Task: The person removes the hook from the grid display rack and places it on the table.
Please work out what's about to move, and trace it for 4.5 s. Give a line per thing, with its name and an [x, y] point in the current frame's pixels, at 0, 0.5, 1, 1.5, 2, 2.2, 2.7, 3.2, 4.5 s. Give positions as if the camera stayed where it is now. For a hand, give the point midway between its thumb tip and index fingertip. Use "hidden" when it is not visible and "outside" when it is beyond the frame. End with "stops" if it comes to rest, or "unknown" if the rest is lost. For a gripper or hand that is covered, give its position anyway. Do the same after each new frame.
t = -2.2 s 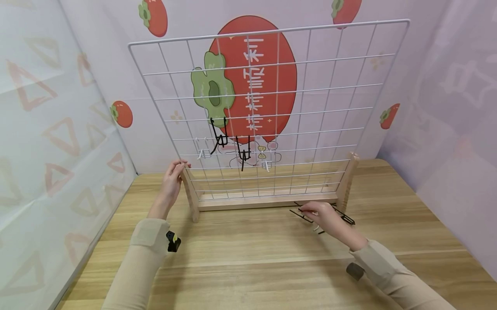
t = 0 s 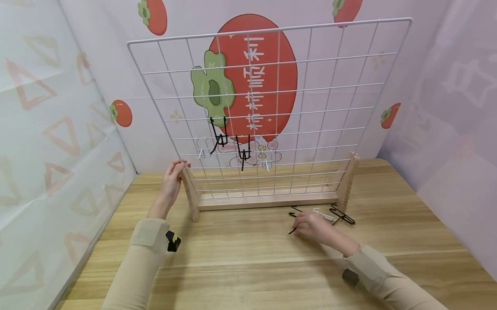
right hand: [296, 232] [295, 234] [290, 225] [287, 214] [285, 205] [284, 202] [280, 191] [276, 182] [266, 172]

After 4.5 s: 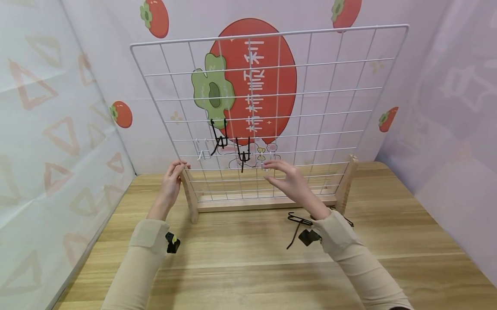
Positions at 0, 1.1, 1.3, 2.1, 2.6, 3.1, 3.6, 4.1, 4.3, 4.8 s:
white metal hook: [266, 158] [265, 158] [265, 158] [265, 155] [266, 156] [267, 161] [268, 172] [271, 186] [272, 192] [273, 206]
right hand: [265, 173] [265, 172] [265, 170] [266, 165] [267, 167] [269, 172] [271, 181] [273, 197] [274, 203] [274, 213]

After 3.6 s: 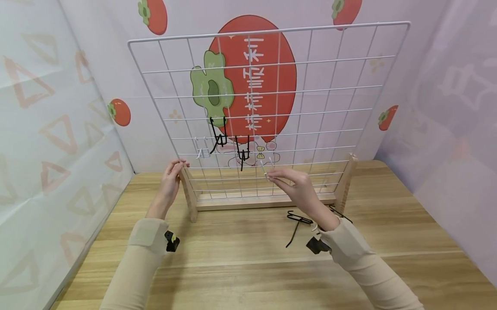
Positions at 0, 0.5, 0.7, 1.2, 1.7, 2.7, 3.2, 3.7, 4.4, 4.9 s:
white metal hook: [268, 171] [271, 185] [271, 191] [273, 204] [272, 210] [273, 214] [273, 216] [272, 218] stops
right hand: [271, 179] [273, 196] [274, 202] [273, 212] [274, 218] [274, 222] [273, 224] [274, 226] [273, 232] [272, 236]

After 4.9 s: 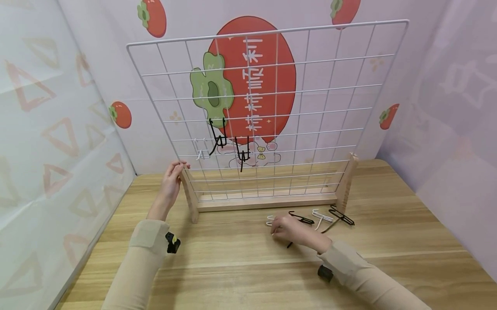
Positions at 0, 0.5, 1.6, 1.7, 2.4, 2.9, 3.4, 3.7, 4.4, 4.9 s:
right hand: [273, 237] [271, 239] [262, 218] [260, 215] [254, 195] [252, 182] [247, 174] [243, 173] [239, 170] [239, 168]

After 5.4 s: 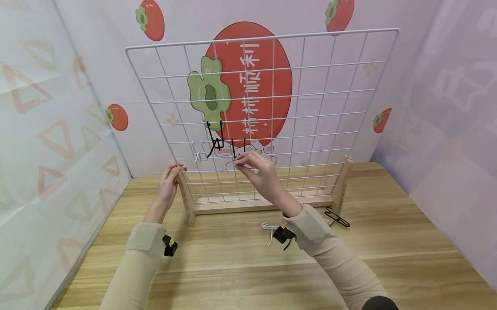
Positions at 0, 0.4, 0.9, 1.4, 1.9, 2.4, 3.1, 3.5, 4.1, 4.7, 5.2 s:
black metal hook: [239, 153] [239, 151] [238, 150] [237, 155] [238, 163] [239, 170] [240, 185] [240, 195] [241, 209] [244, 213] [245, 215]
right hand: [236, 167] [236, 163] [236, 163] [235, 169] [237, 178] [237, 187] [240, 199] [240, 206] [238, 217] [242, 220] [243, 220]

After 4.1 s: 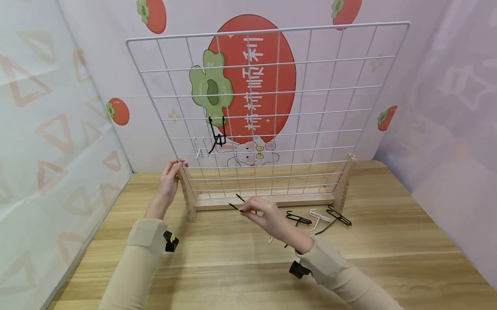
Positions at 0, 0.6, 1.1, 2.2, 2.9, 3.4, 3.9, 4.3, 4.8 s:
black metal hook: [243, 207] [246, 211] [247, 212] [247, 214] [248, 216] [247, 217] stops
right hand: [240, 215] [243, 217] [245, 217] [244, 218] [245, 221] [244, 228] [243, 235] [245, 237] [246, 239]

